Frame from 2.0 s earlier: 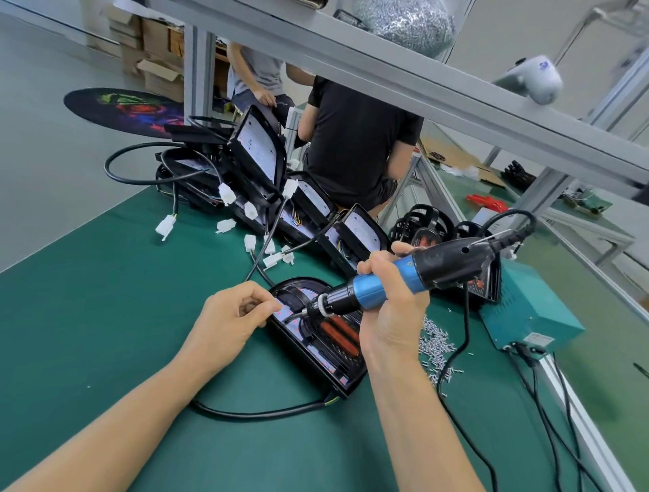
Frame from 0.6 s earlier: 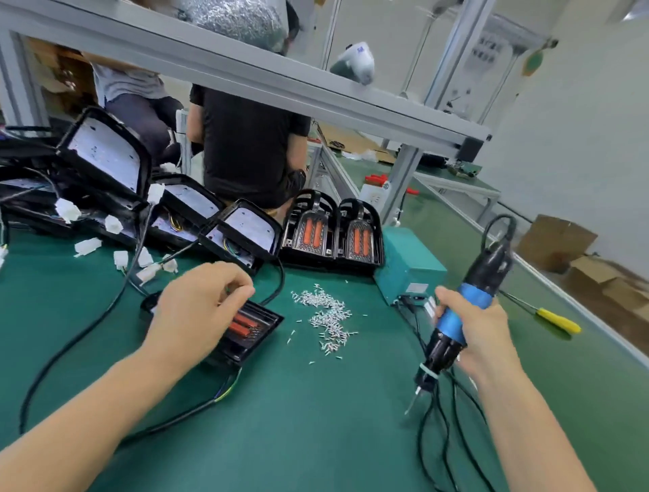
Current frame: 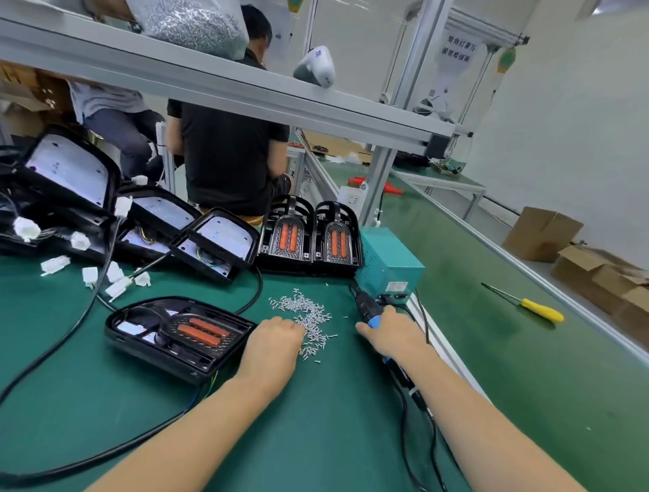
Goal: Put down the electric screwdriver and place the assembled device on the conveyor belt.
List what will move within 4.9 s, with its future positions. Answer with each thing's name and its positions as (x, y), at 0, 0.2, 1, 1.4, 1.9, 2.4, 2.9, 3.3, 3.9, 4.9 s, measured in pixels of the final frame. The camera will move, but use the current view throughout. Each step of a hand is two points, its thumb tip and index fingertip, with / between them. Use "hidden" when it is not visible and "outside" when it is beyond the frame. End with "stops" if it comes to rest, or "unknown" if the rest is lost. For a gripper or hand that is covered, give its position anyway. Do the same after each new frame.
assembled black lamp with orange strips: (180, 337) (180, 337) (180, 337) (180, 337) (180, 337) (180, 337) (180, 337) (169, 335) (151, 358) (70, 287)
pile of small silver screws: (307, 320) (307, 318) (300, 313) (294, 308) (296, 310) (285, 310) (281, 311) (294, 321) stops
left hand: (286, 334)/(297, 334) (298, 367)/(300, 357) (316, 405)/(323, 384) (312, 378)/(309, 328) (293, 342)/(299, 309) (280, 341)/(294, 306) (278, 390)/(296, 352) (92, 293)/(91, 274) (6, 364)/(12, 361) (32, 204)/(71, 198)
right hand: (358, 320)/(385, 316) (361, 313)/(387, 316) (346, 306)/(356, 292) (299, 312)/(319, 300) (304, 287)/(312, 278) (283, 301)/(276, 298) (286, 291)/(283, 279) (195, 338)/(222, 305) (189, 366)/(209, 328) (162, 305)/(180, 272)

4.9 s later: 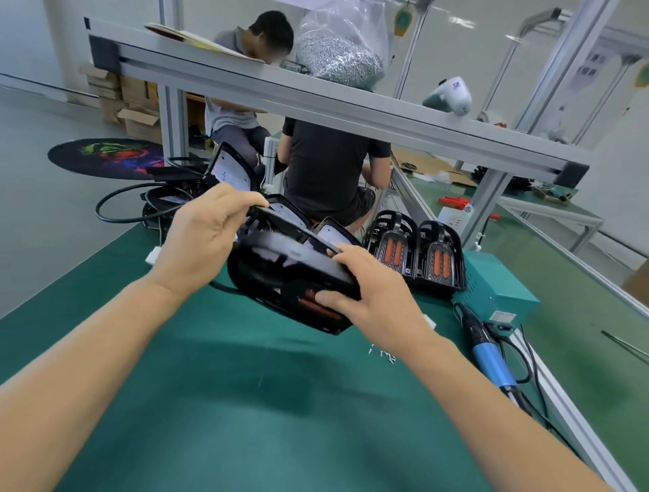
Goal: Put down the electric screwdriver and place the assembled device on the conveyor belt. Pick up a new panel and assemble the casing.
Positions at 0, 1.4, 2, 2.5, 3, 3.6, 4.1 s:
assembled black lamp with orange strips: (294, 272) (558, 325) outside (638, 393) (643, 393) outside outside
left hand: (243, 206)/(265, 203) (520, 325)/(528, 302) (450, 349)/(470, 327) (445, 363)/(436, 354) (443, 367)/(417, 374) (436, 358)/(411, 378) (367, 304)/(365, 282)
right hand: (315, 296)/(328, 270) (555, 346)/(571, 321) outside outside outside (489, 300)/(512, 290) (378, 292)/(396, 276)

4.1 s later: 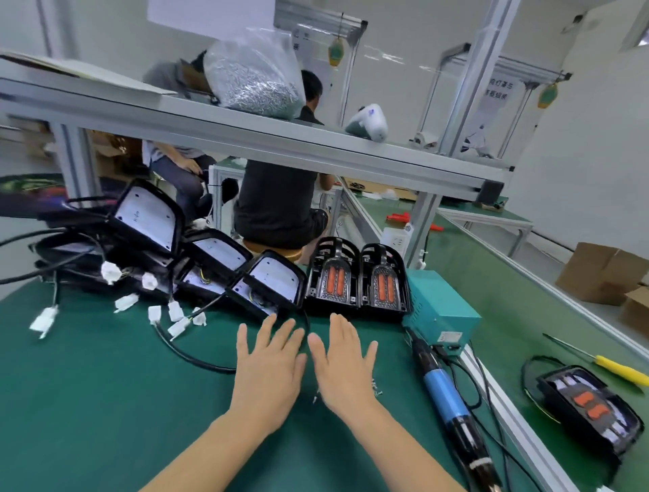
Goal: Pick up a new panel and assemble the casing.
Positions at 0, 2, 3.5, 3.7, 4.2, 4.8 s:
black housing with white LED panel: (148, 217) (131, 191) (225, 385) (224, 387) (214, 387) (214, 389)
left hand: (302, 347)/(302, 320) (85, 203)/(96, 204) (195, 352)/(202, 334) (191, 351)/(197, 335) (171, 352)/(192, 348) (169, 355)/(194, 349)
right hand: (314, 331)/(335, 309) (195, 423)/(204, 386) (262, 362)/(258, 372) (301, 319)/(304, 311) (325, 290)/(340, 276) (313, 283)/(346, 270)

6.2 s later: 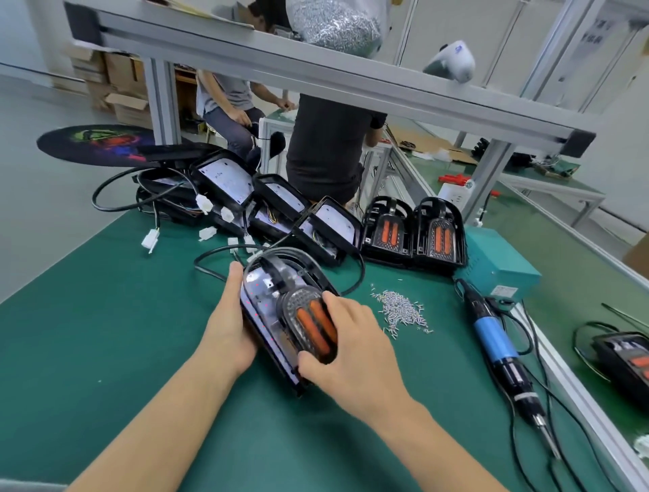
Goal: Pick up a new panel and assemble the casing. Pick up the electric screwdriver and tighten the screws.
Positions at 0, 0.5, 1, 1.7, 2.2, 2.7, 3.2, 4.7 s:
blue and black electric screwdriver: (495, 340) (495, 340) (495, 340) (495, 340) (495, 340) (497, 334) (511, 307) (527, 246)
black housing with white LED panel: (279, 320) (285, 320) (288, 322) (296, 328) (313, 324) (328, 312) stops
black lamp cover with orange strips: (296, 312) (297, 321) (299, 323) (309, 324) (347, 314) stops
left hand: (239, 261)/(286, 271) (256, 262)/(293, 272) (258, 272)/(284, 274) (278, 280)/(269, 279) (286, 279)/(281, 277) (370, 319)/(370, 313) (369, 329)/(369, 313) (365, 304)/(366, 306)
right hand: (299, 351)/(318, 285) (293, 358)/(316, 293) (291, 360)/(328, 286) (305, 355)/(331, 282) (465, 329)/(477, 306) (477, 340)/(500, 334) (477, 316)/(488, 313) (515, 213)/(531, 204)

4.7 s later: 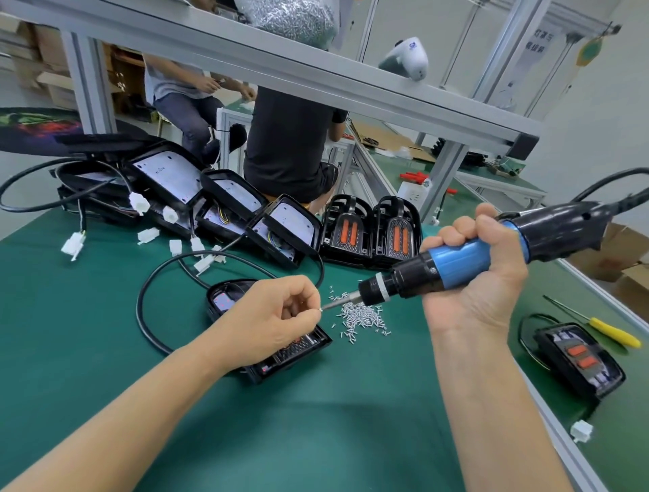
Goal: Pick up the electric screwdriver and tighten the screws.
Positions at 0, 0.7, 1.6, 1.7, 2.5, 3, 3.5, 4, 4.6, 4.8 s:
blue and black electric screwdriver: (472, 259) (473, 266) (466, 277) (454, 277) (426, 293) (411, 293) (401, 293) (390, 292) (382, 291) (382, 293)
black lamp cover with orange strips: (287, 348) (287, 348) (287, 348) (273, 326) (264, 336) (265, 339) (265, 340) stops
small silver screw: (321, 308) (320, 301) (324, 303) (322, 308) (319, 331) (315, 333) (309, 335) (307, 337) hidden hidden
left hand: (317, 313)/(316, 317) (321, 311)/(316, 308) (231, 257)/(216, 270) (246, 267)/(220, 294) (249, 304)/(238, 289) (249, 301)/(233, 287) (247, 300)/(231, 287) stops
right hand: (464, 219)/(479, 210) (471, 227)/(482, 219) (466, 241)/(479, 231) (456, 248)/(470, 234) (421, 266)/(440, 249) (401, 267)/(421, 251) (394, 266)/(413, 250) (384, 265)/(401, 250) (368, 266)/(386, 241) (365, 271)/(386, 246)

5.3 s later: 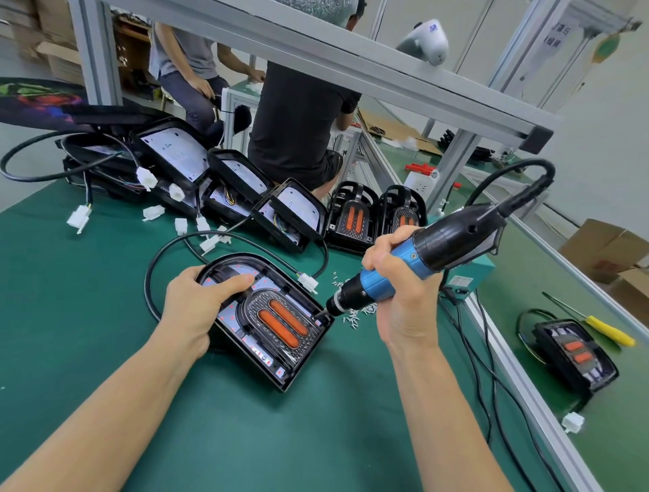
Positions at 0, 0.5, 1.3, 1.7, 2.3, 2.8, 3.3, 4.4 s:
blue and black electric screwdriver: (393, 272) (395, 272) (484, 321) (478, 321) (488, 322) (501, 298) (457, 267) (355, 227)
black housing with white LED panel: (268, 319) (267, 318) (266, 311) (266, 311) (266, 311) (266, 311) (266, 311) (256, 311)
black lamp cover with orange strips: (278, 320) (277, 319) (288, 308) (288, 308) (288, 308) (288, 308) (288, 308) (262, 308)
small silver screw: hidden hidden hidden hidden hidden (331, 294) (297, 287) (251, 270)
left hand: (254, 280)/(233, 269) (252, 280)/(237, 271) (283, 263)/(286, 253) (330, 297)/(337, 296) (343, 285)/(345, 294) (329, 304)/(333, 294) (289, 300)/(299, 287) (222, 260)/(227, 267)
right hand: (367, 256)/(391, 245) (365, 260)/(380, 239) (479, 289)/(501, 289) (471, 285)/(491, 288) (479, 286)/(501, 287) (497, 254)/(519, 256) (462, 226)/(477, 223) (342, 193)/(364, 190)

